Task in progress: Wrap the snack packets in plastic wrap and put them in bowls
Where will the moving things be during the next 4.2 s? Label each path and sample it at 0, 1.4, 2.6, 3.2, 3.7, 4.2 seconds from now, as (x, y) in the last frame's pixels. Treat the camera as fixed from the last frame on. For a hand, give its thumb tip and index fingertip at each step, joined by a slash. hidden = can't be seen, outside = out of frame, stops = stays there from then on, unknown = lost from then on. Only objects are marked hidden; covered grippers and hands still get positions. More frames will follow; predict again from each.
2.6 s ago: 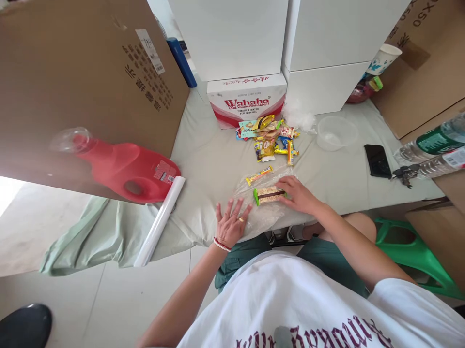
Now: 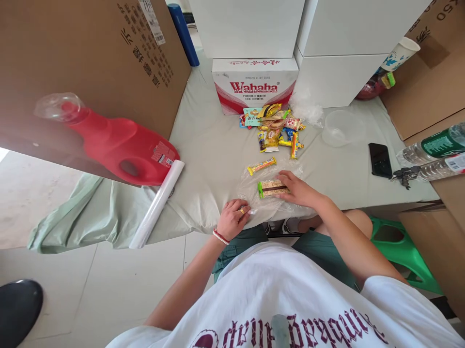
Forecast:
green-ended wafer snack packets: (272, 189) (269, 188) (275, 182) (271, 182) (286, 155) (330, 135)
clear plastic wrap sheet: (270, 195) (265, 188) (275, 183) (270, 183) (285, 157) (330, 136)
left hand: (249, 212)/(252, 211) (245, 186)/(243, 188) (271, 200)/(278, 188) (232, 202)/(237, 197) (237, 203)/(241, 198) (237, 202)/(241, 198)
right hand: (277, 199)/(273, 181) (268, 187)/(267, 188) (290, 181)/(292, 180) (258, 197)/(261, 180) (291, 153)/(287, 149) (334, 124)/(334, 127)

